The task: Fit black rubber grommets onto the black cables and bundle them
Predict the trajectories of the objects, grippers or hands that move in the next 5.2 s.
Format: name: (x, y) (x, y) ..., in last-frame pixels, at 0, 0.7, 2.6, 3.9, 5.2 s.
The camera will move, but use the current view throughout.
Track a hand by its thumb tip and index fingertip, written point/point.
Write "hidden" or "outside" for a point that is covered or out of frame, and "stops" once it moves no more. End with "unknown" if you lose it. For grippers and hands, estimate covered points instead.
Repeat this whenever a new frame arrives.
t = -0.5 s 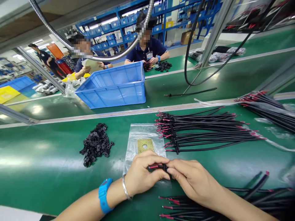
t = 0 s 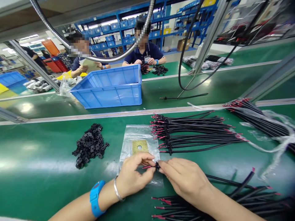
black cable with red wire ends: (210, 177) (209, 146) hidden hidden hidden
black rubber grommet: (157, 166) (170, 147) hidden hidden hidden
black cable with red wire ends: hidden hidden (191, 174) (215, 172) (215, 179)
black rubber grommet: hidden hidden (93, 172) (150, 156) (164, 168)
left hand: (152, 169)/(154, 159) (88, 128)/(84, 126) (95, 172)/(95, 170) (150, 160)/(143, 150) (168, 178)/(163, 161)
right hand: (164, 170)/(158, 166) (176, 142)/(171, 139) (174, 170)/(171, 166) (171, 164)/(167, 164) (172, 167)/(169, 174)

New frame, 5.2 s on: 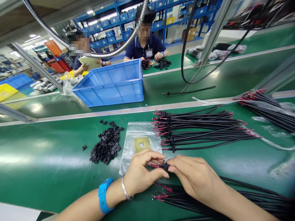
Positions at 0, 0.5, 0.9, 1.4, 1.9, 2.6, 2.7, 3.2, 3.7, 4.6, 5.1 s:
black cable with red wire ends: (221, 179) (212, 140) hidden hidden hidden hidden hidden hidden hidden hidden hidden
black rubber grommet: (166, 166) (174, 141) hidden hidden hidden hidden hidden hidden hidden hidden hidden
black cable with red wire ends: hidden hidden hidden (221, 193) (219, 176) (221, 176) (221, 177) (224, 179) (225, 179) (218, 188) (219, 183)
black rubber grommet: hidden hidden hidden (116, 131) (137, 143) (146, 151) (148, 150) (151, 154) (154, 159) (164, 176) (164, 169)
left hand: (170, 176)/(164, 159) (119, 139)/(120, 133) (113, 136)/(116, 136) (116, 133)/(117, 134) (137, 143)/(137, 140) (148, 150)/(147, 153) (148, 149)/(145, 152) (151, 158)/(146, 151) (158, 170)/(153, 157) (167, 178)/(169, 172) (170, 175)/(166, 168)
right hand: (174, 165)/(171, 172) (182, 137)/(176, 134) (181, 140)/(176, 134) (185, 192)/(183, 196) (177, 166)/(178, 169) (174, 162)/(169, 161) (173, 161)/(167, 161) (173, 161)/(167, 162) (173, 167)/(167, 168) (173, 174)/(171, 183) (172, 169)/(170, 177)

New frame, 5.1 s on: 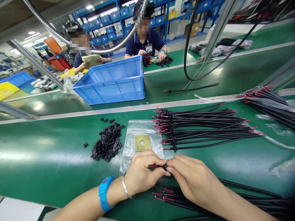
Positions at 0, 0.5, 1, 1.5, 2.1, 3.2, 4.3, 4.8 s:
black cable with red wire ends: (221, 181) (219, 138) hidden hidden hidden hidden hidden hidden
black rubber grommet: (165, 167) (173, 142) hidden hidden hidden hidden hidden hidden
black cable with red wire ends: hidden hidden hidden hidden (213, 184) (220, 169) (226, 172) (217, 179)
black rubber grommet: hidden hidden hidden hidden hidden (149, 146) (157, 157) (164, 168)
left hand: (171, 173)/(167, 166) (127, 137)/(127, 129) (116, 130)/(117, 131) (123, 128)/(124, 127) (109, 132)/(114, 128) (148, 149)/(149, 150) (161, 166)/(154, 153) (170, 178)/(167, 163)
right hand: (173, 167)/(171, 175) (186, 146)/(175, 144) (182, 140)/(178, 135) (187, 187)/(183, 191) (183, 179)/(182, 184) (182, 155)/(178, 155) (176, 162)/(171, 162) (173, 169)/(170, 176)

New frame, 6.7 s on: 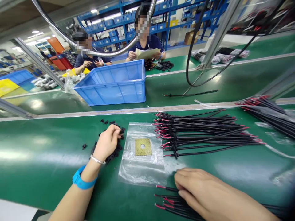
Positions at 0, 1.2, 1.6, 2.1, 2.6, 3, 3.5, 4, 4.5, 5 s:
black cable with red wire ends: (221, 198) (224, 182) (225, 183) (226, 183) (225, 187) (225, 195) (227, 198) (218, 146) hidden hidden
black rubber grommet: (120, 133) (151, 151) (152, 152) (158, 166) (159, 169) (167, 178) (167, 175) (176, 147) hidden hidden
black rubber grommet: hidden hidden hidden hidden hidden hidden hidden hidden (120, 133) (142, 144)
left hand: (119, 131)/(120, 133) (150, 151)/(144, 146) (149, 157)/(147, 150) (154, 165)/(155, 155) (161, 175)/(161, 166) (169, 183)/(173, 175) (174, 184)/(174, 171) (126, 139)/(127, 133) (120, 135)/(121, 135) (141, 144)/(142, 141)
right hand: (184, 190)/(185, 195) (177, 162)/(172, 163) (178, 164)/(173, 166) (176, 172)/(170, 167) (177, 176)/(170, 173) (176, 180)/(174, 187) (176, 176)/(176, 187) (191, 147)/(180, 144) (185, 137)/(179, 132) (185, 197)/(182, 198)

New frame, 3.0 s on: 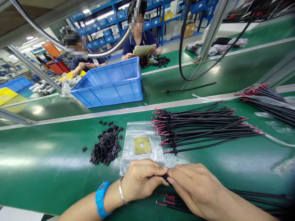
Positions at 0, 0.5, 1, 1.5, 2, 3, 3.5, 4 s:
black cable with red wire ends: (224, 190) (226, 193) (216, 141) hidden hidden hidden hidden hidden
black rubber grommet: (165, 176) (166, 173) (174, 144) hidden hidden hidden hidden hidden
black cable with red wire ends: hidden hidden hidden hidden (225, 201) (223, 192) (224, 183) (221, 178)
black rubber grommet: hidden hidden hidden (119, 133) (141, 143) (147, 149) (150, 152) (157, 163)
left hand: (168, 181)/(172, 172) (172, 182)/(172, 169) (125, 139)/(126, 133) (119, 135)/(120, 135) (139, 143)/(140, 140) (145, 147)/(142, 140) (147, 157)/(146, 149) (160, 170)/(157, 159)
right hand: (175, 177)/(174, 184) (174, 173)/(175, 184) (189, 143)/(178, 140) (183, 133)/(177, 129) (186, 193)/(183, 195) (178, 180)/(176, 183) (172, 162)/(168, 163) (173, 169)/(168, 168)

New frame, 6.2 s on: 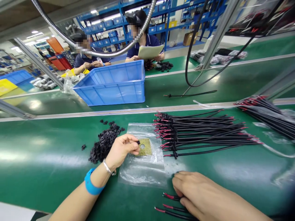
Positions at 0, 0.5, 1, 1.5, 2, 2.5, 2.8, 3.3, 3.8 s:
black cable with red wire ends: (226, 207) (224, 192) (224, 191) (226, 191) (220, 186) (222, 187) (221, 192) (216, 147) hidden
black rubber grommet: (138, 142) (146, 146) (152, 153) (160, 162) (162, 169) (166, 169) (166, 171) (175, 151) hidden
left hand: (140, 144)/(137, 141) (143, 149)/(148, 145) (149, 152)/(147, 145) (158, 168)/(154, 155) (168, 179)/(163, 168) (172, 178)/(167, 169) (173, 181)/(169, 171) (123, 141)/(123, 135) (120, 142)/(120, 141)
right hand: (188, 199)/(184, 201) (180, 167)/(178, 169) (172, 163)/(167, 161) (173, 169)/(165, 165) (174, 174)/(168, 176) (176, 171)/(170, 176) (174, 171)/(172, 181) (194, 143)/(181, 138) (182, 158)/(180, 154)

